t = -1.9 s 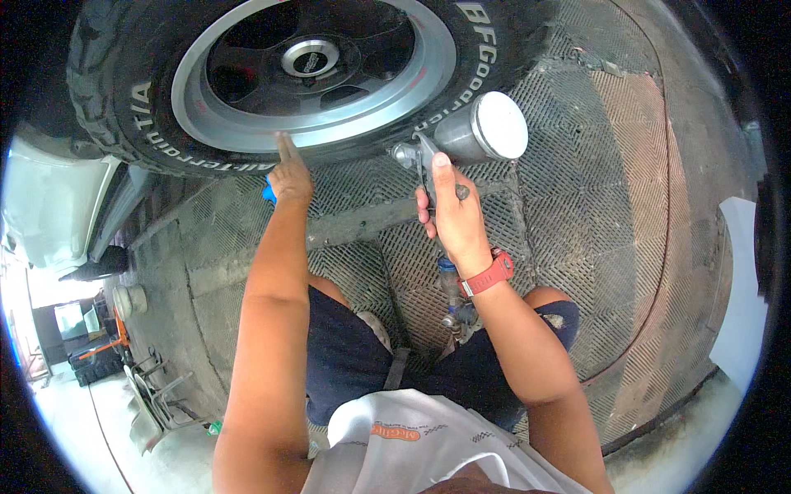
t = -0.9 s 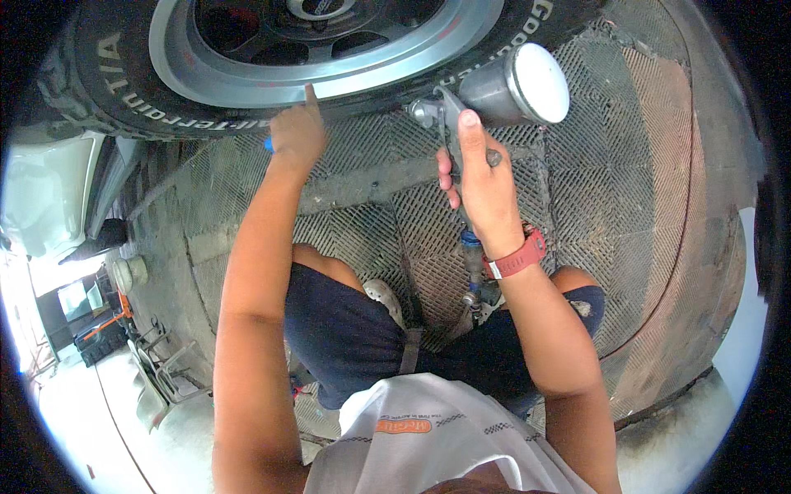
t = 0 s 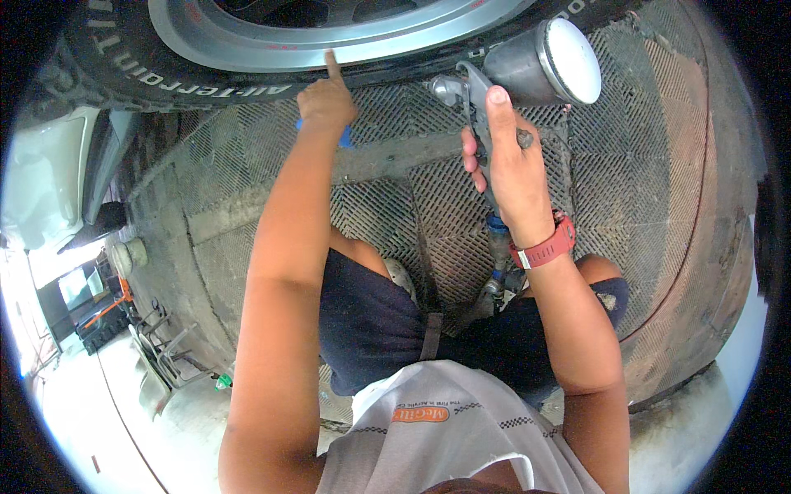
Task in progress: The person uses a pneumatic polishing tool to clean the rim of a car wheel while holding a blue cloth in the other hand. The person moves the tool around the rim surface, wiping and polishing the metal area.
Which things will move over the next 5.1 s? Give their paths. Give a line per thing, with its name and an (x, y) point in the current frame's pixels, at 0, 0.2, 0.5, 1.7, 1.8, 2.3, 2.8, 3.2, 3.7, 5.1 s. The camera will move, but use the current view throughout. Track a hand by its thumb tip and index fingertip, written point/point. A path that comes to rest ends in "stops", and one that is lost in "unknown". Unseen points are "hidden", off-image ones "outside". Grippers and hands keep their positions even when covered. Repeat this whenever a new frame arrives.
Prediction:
metal pneumatic spray gun: (492, 84) (489, 82) (482, 82) (515, 78) (523, 78) (566, 75) (575, 77) (580, 81) (578, 80) (550, 59)
blue cloth: (345, 136) (336, 138) (351, 138) (397, 121) (406, 118) (467, 111) (429, 68) (401, 90) (493, 99) (406, 125)
left hand: (348, 107)/(324, 51) (340, 107)/(314, 52) (357, 105)/(335, 55) (405, 95)/(377, 47) (415, 93)/(389, 44) (477, 88)/(457, 31) (480, 75)/(494, 14) (449, 93)/(449, 37) (510, 76)/(461, 38) (417, 100)/(438, 46)
right hand: (496, 86)/(462, 125) (489, 89)/(458, 120) (481, 90)/(456, 128) (520, 85)/(484, 121) (530, 83)/(491, 117) (579, 78)/(534, 108) (590, 81)/(545, 102) (592, 80)/(548, 107) (592, 81)/(546, 102) (549, 58)/(510, 78)

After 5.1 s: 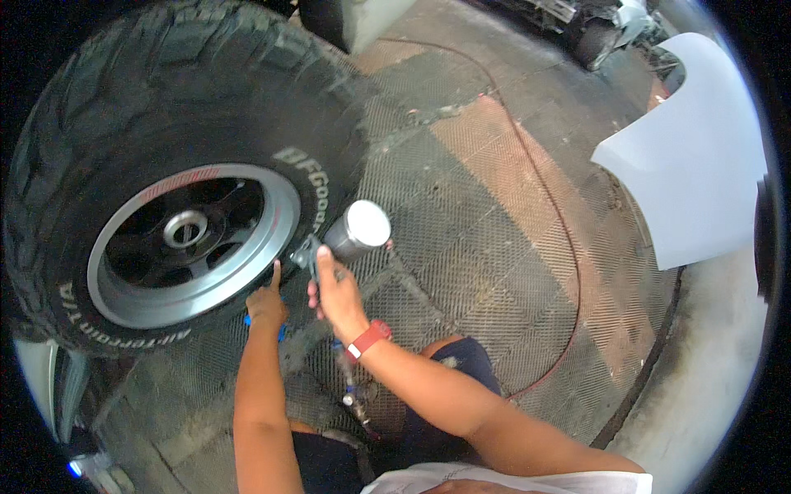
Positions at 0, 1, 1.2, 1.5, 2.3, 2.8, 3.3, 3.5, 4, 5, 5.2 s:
metal pneumatic spray gun: (326, 245) (288, 221) (241, 246) (171, 291) (206, 321) (294, 285) (219, 313) (222, 307) (269, 282) (238, 298) (249, 293)
blue cloth: (281, 331) (187, 258) (158, 305) (175, 349) (208, 371) (213, 363) stops
left hand: (280, 308)/(275, 260) (183, 252)/(141, 193) (147, 292)/(90, 261) (162, 337)/(114, 311) (198, 352)/(159, 316) (199, 344)/(161, 312) stops
right hand: (321, 248)/(310, 275) (313, 232)/(271, 203) (263, 263)/(223, 223) (181, 304)/(158, 272) (205, 317)/(212, 343) (281, 282)/(280, 298) (221, 305)/(224, 333) (221, 301)/(226, 323) (262, 275)/(267, 297) (234, 289)/(242, 310) (245, 286)/(253, 306)

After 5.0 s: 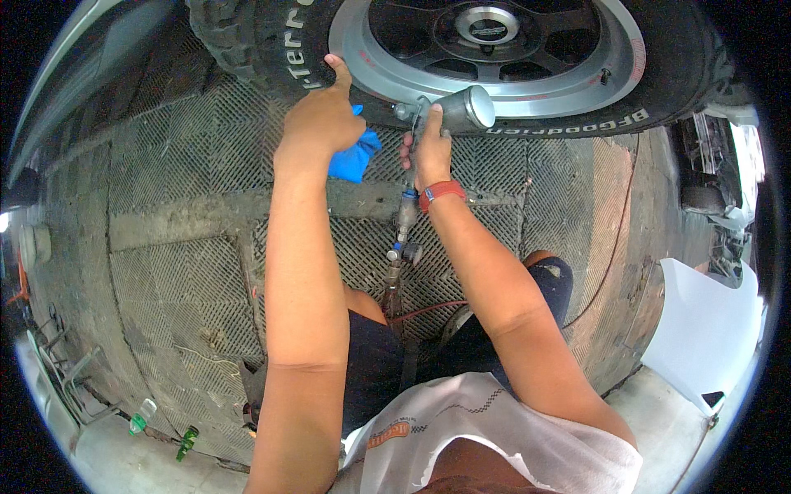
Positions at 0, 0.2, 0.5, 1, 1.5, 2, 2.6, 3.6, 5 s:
metal pneumatic spray gun: (426, 115) (439, 120) (471, 136) (425, 124) (527, 152) (598, 162) (646, 139) (429, 49) (586, 165)
blue cloth: (355, 153) (355, 153) (355, 154) (350, 154) (345, 153) (332, 148) (338, 147) (357, 149) (335, 146)
left hand: (354, 119)/(329, 52) (354, 119)/(329, 52) (354, 119)/(327, 52) (349, 119)/(325, 54) (349, 117)/(320, 52) (340, 116)/(314, 51) (341, 116)/(313, 52) (358, 121)/(328, 60) (341, 111)/(310, 54)
right hand: (439, 105)/(412, 127) (448, 113)/(423, 133) (477, 129)/(449, 139) (439, 119)/(407, 136) (535, 144)/(503, 152) (609, 168)/(577, 148) (669, 169)/(626, 103) (471, 60)/(390, 58) (603, 169)/(571, 156)

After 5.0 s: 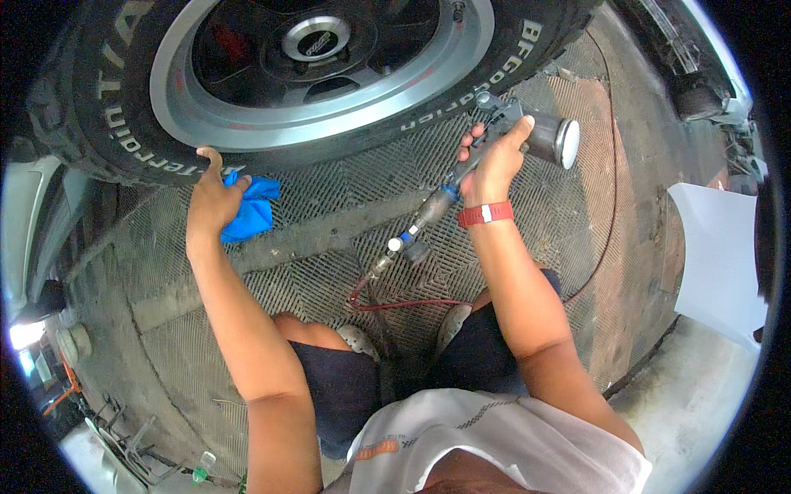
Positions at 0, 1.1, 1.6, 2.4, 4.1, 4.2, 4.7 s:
metal pneumatic spray gun: (509, 123) (373, 146) (332, 150) (437, 137) (288, 155) (309, 153) (240, 151)
blue cloth: (252, 209) (252, 213) (256, 211) (255, 210) (238, 217) (230, 220) (236, 216)
left hand: (244, 178)/(203, 142) (243, 182)/(208, 138) (248, 182)/(208, 139) (245, 180)/(204, 140) (228, 194)/(201, 149) (222, 197)/(188, 150) (226, 195)/(191, 143)
right hand: (533, 119)/(488, 121) (383, 135)/(358, 160) (343, 140)/(322, 168) (448, 126)/(418, 141) (295, 142)/(276, 178) (314, 147)/(299, 178) (250, 144)/(244, 197)

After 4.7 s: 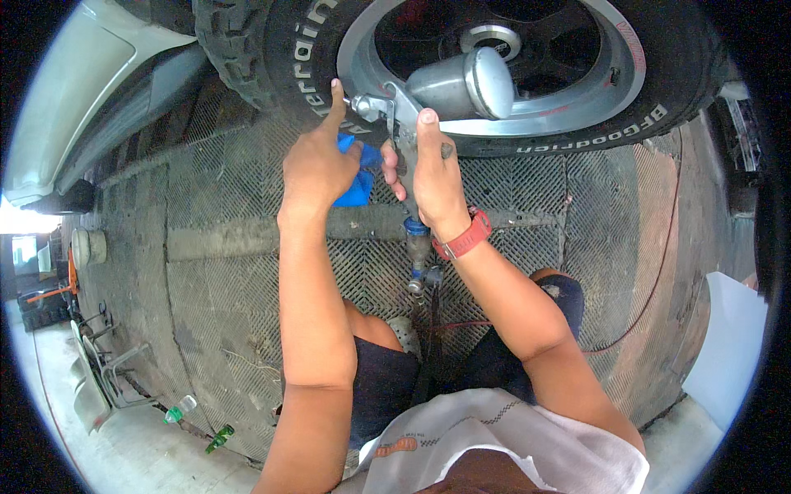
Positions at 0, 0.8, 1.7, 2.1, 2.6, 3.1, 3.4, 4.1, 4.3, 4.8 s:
metal pneumatic spray gun: (410, 111) (648, 107) (635, 167) (595, 172) (533, 160) (469, 147) (428, 134) (417, 119) (421, 139) (442, 145)
left hand: (354, 150)/(335, 84) (367, 146)/(336, 76) (363, 134)/(325, 72) (362, 132)/(326, 71) (359, 137)/(335, 73) (360, 140)/(341, 78) stops
right hand: (429, 109)/(392, 156) (691, 153)/(611, 79) (654, 175)/(616, 159) (612, 169)/(579, 164) (546, 154)/(516, 160) (479, 142)/(451, 158) (442, 131)/(412, 162) (444, 115)/(395, 149) (438, 136)/(403, 166) (454, 144)/(422, 169)

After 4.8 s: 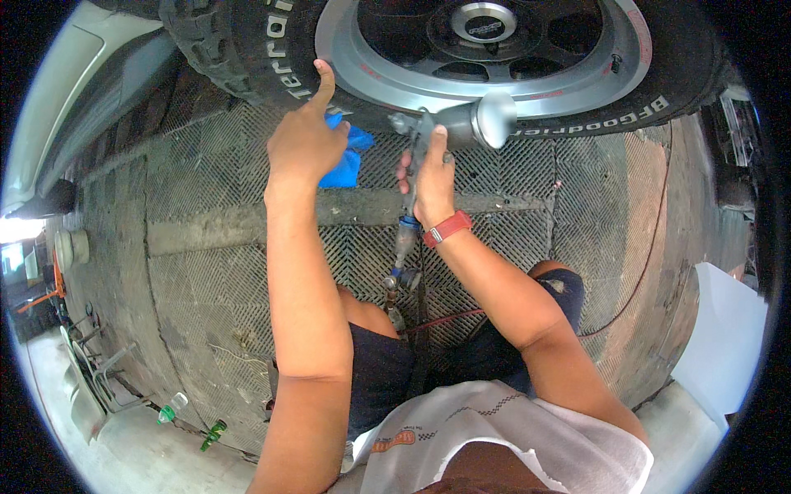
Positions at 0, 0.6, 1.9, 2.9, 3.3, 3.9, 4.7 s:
metal pneumatic spray gun: (430, 127) (463, 133) (633, 156) (627, 75) (446, 48) (617, 70) (671, 158)
right hand: (443, 127)/(408, 153) (469, 131)/(439, 147) (649, 170)/(610, 143) (685, 134)/(562, 64) (488, 54)/(393, 59) (674, 137)/(558, 26) (691, 181)/(655, 137)

